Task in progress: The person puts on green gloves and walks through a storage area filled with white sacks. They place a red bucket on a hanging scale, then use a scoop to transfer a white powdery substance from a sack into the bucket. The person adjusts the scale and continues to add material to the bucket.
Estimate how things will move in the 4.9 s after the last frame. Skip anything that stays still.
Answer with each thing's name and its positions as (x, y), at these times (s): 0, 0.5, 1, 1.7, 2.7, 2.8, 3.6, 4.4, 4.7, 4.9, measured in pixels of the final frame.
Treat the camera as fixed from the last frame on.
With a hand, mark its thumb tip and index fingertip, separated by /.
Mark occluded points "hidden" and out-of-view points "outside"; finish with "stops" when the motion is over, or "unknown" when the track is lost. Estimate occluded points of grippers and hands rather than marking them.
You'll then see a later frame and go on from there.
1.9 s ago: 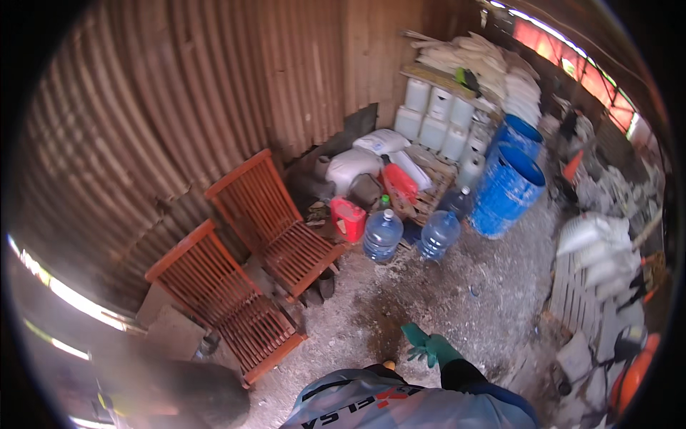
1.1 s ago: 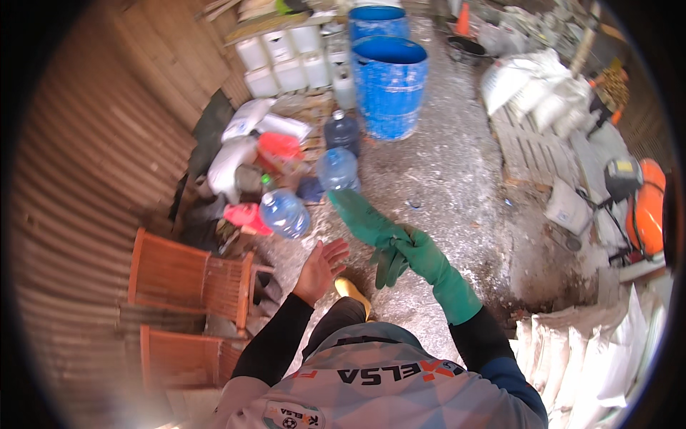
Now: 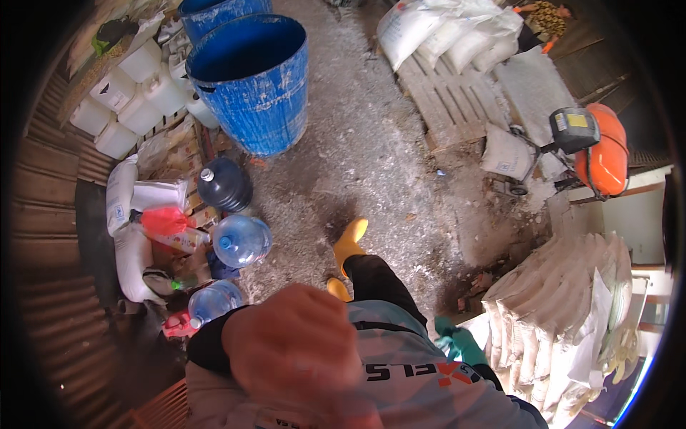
green rubber glove: (444, 330) (406, 262) (401, 252) (376, 279) (447, 171) (447, 173) (435, 144) (489, 19) outside outside
left hand: (329, 391)/(361, 390) (441, 95)/(476, 48) (396, 5)/(414, 3) outside outside outside outside outside outside outside
right hand: (446, 324)/(444, 321) (417, 271)/(414, 269) (416, 278)/(412, 276) (378, 292)/(376, 290) (454, 179)/(450, 181) (454, 179)/(450, 181) (442, 148)/(439, 152) (493, 25)/(489, 23) outside (471, 8)/(481, 6)

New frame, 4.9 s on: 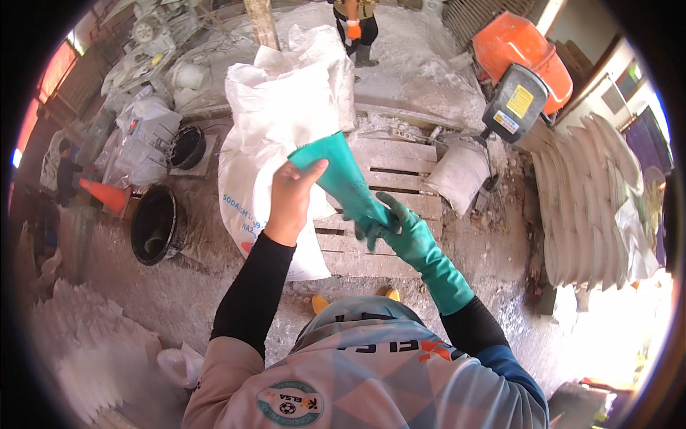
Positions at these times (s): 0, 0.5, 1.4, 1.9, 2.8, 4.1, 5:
green rubber glove: (345, 182) (364, 185) (357, 222) (370, 247) (305, 238) (287, 256) (285, 266)
left hand: (324, 163)/(326, 158) (351, 179)/(357, 175) (337, 214)/(343, 215) (345, 235)/(346, 235) (293, 237)/(297, 234) (255, 250)/(260, 251) (273, 257)/(272, 255)
right hand: (383, 230)/(382, 198) (385, 210)/(354, 222) (383, 234)/(368, 240) (396, 222)/(363, 226) (406, 221)/(397, 221) (336, 225)/(330, 200) (342, 235)/(329, 234)

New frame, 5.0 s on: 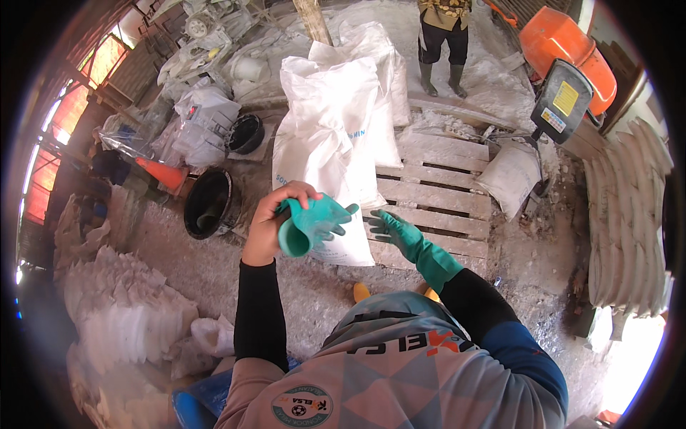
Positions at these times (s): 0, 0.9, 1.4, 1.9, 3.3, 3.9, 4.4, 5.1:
green rubber glove: (314, 222) (356, 202) (393, 189) (409, 192) (432, 199) (420, 215) (404, 225) (396, 221)
left hand: (305, 213)/(304, 210) (313, 224)/(322, 213) (348, 215)/(358, 213) (355, 212)/(364, 210) (371, 219)/(389, 213) (374, 230)/(401, 215) (451, 179)/(481, 152) (431, 167)/(454, 141)
right hand: (382, 213)/(371, 214) (404, 158)/(399, 158) (424, 151)/(413, 144) (453, 158)/(447, 142) (498, 159)/(495, 145) (509, 155)/(502, 145) (484, 160)/(479, 157) (467, 161)/(449, 151)

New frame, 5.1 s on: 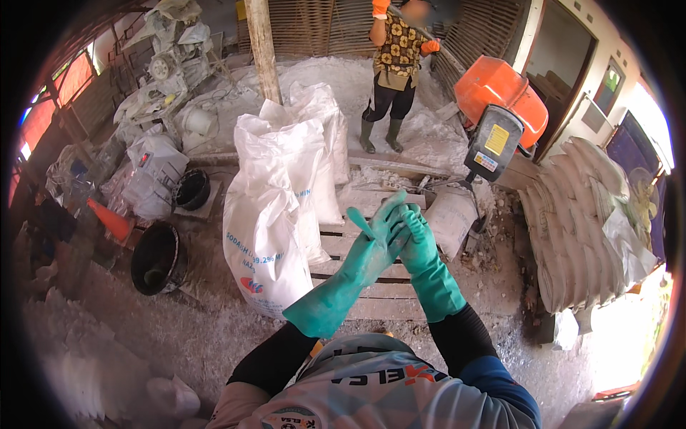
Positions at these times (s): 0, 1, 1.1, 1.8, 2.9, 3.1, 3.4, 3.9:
green rubber glove: (352, 268) (309, 278) (307, 278) (267, 252) (283, 261) (284, 259) (285, 262) (288, 270)
left hand: (380, 218)/(398, 194) (340, 235)/(337, 221) (337, 228)/(334, 214) (266, 201)/(256, 186) (296, 276)/(290, 266) (299, 259)/(295, 246) (286, 231)/(290, 217) (302, 228)/(299, 222)
right hand: (409, 210)/(393, 204) (360, 226)/(353, 231) (360, 226)/(352, 232) (311, 266)/(307, 266) (288, 284)/(297, 297) (289, 276)/(298, 293) (294, 271)/(306, 288) (300, 285)/(313, 301)

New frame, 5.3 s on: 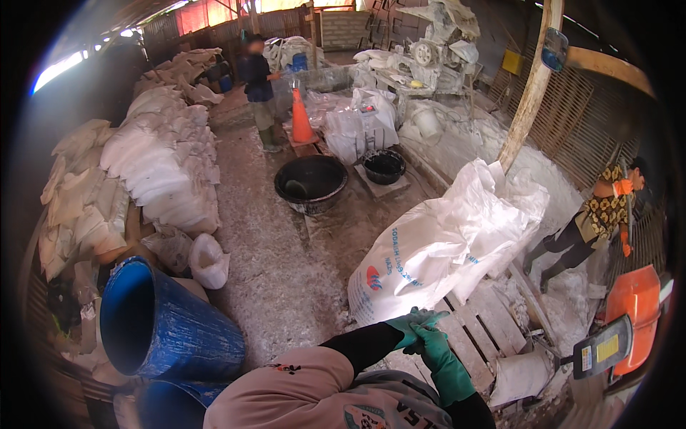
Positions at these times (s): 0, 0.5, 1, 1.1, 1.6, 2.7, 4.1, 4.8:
left hand: (434, 331)/(439, 325) (439, 328)/(433, 330) (341, 335)/(330, 340) (309, 341)/(299, 345) (329, 309)/(326, 313) (270, 380)/(271, 383) (213, 286)/(217, 290) (199, 253)/(202, 260)
right hand: (415, 324)/(408, 329) (419, 326)/(414, 336) (454, 372)/(452, 377) (453, 400)/(453, 401) (446, 393)/(444, 396) (411, 370)/(411, 374) (330, 269)/(333, 274) (256, 206)/(257, 213)

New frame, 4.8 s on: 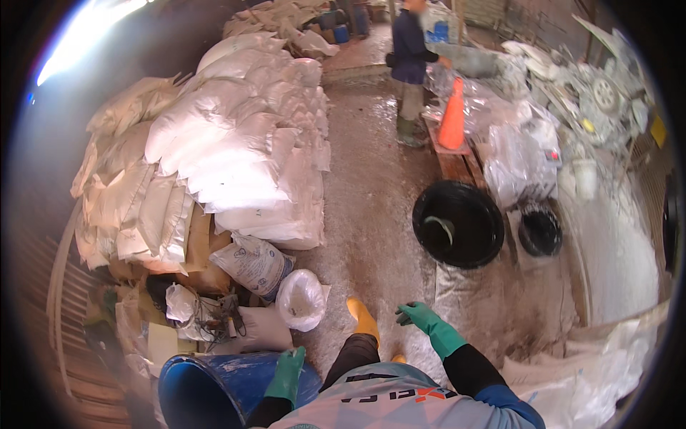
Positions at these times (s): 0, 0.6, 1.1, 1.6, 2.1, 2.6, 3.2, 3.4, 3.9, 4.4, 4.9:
left hand: (301, 351)/(303, 354) (312, 226)/(312, 231) (330, 156)/(330, 162) (315, 115)/(318, 121) (329, 82)/(333, 86) (324, 69)/(326, 72) (303, 58)/(305, 60) (301, 55)/(302, 56) (293, 51)/(289, 54) (298, 50)/(291, 53) (311, 52)/(307, 57)
right hand: (402, 306)/(399, 312) (450, 268)/(448, 276) (427, 212)/(425, 221) (404, 149)/(406, 153) (400, 127)/(406, 134) (346, 74)/(346, 78) (341, 66)/(342, 69) (330, 63)/(331, 66) (293, 51)/(290, 51) (286, 49)/(281, 50) (298, 51)/(292, 53)

